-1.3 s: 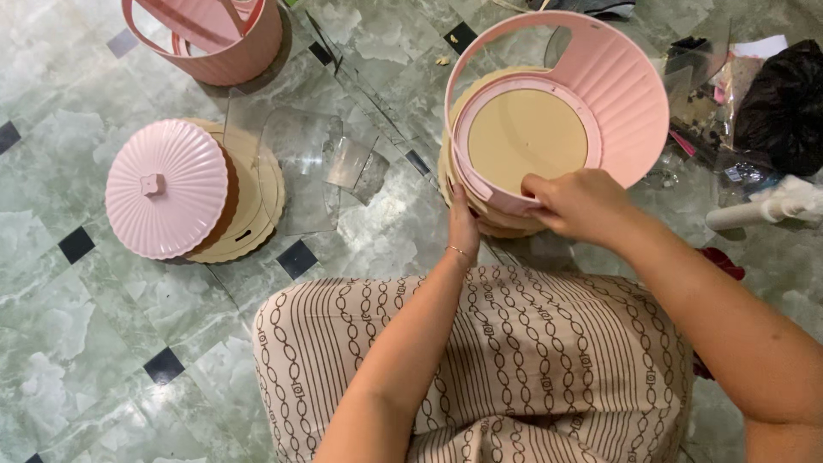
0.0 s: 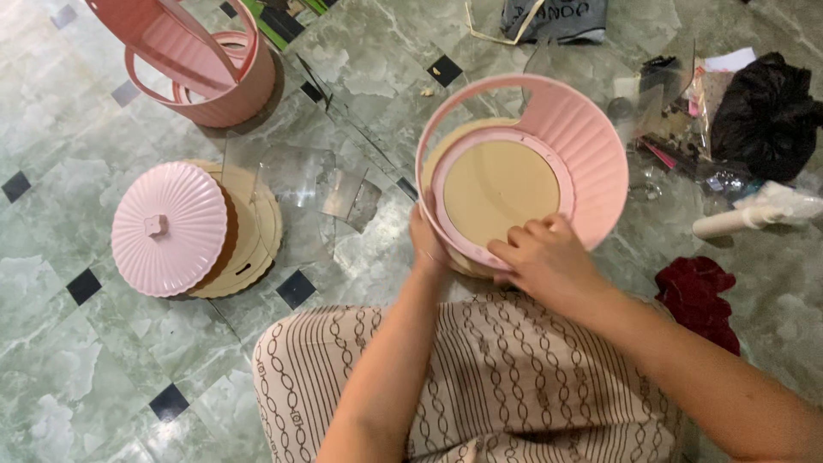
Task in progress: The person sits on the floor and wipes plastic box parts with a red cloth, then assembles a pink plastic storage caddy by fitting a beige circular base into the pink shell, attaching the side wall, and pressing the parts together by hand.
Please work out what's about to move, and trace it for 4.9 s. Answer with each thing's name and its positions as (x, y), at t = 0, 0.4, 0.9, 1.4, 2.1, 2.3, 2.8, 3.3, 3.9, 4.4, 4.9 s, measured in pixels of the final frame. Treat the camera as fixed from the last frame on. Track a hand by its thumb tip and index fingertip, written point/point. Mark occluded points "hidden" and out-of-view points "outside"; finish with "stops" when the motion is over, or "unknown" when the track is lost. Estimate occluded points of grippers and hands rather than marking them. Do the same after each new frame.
pink ribbed caddy shell: (521, 177) (559, 198) (557, 225) (592, 222) (535, 193) (539, 188) (579, 191) (557, 191) (549, 190) (555, 190) (540, 199)
beige scalloped circular base: (498, 194) (531, 212) (535, 231) (546, 239) (526, 205) stops
left hand: (430, 196)/(441, 198) (443, 197)/(424, 195) (483, 167)/(498, 187) (485, 174)/(504, 186) (430, 173)/(443, 165) (450, 181)/(456, 172) (475, 192)/(481, 154) (469, 199)/(477, 173) (465, 205)/(470, 196) (461, 197)/(474, 194) (447, 204)/(457, 193)
right hand: (502, 277)/(498, 248) (588, 139)/(617, 67) (507, 156)/(524, 138) (531, 151)/(558, 124) (449, 170)/(437, 165) (558, 135)/(576, 67) (713, 197)/(650, 174) (654, 195)/(629, 187) (640, 202)/(623, 205) (640, 203)/(623, 206) (628, 212)/(613, 212)

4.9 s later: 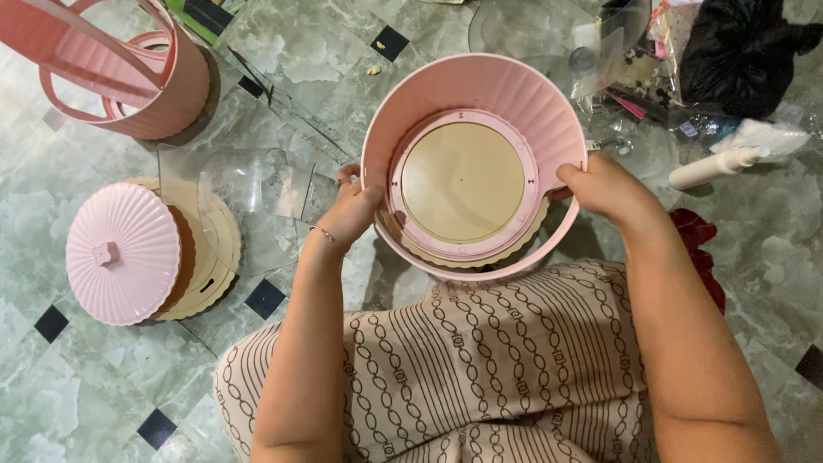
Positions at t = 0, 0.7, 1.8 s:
left hand: (381, 185)/(394, 172) (380, 165)/(391, 162) (380, 148)/(385, 141)
right hand: (564, 169)/(553, 170) (558, 164)/(550, 169) (376, 168)/(366, 147)

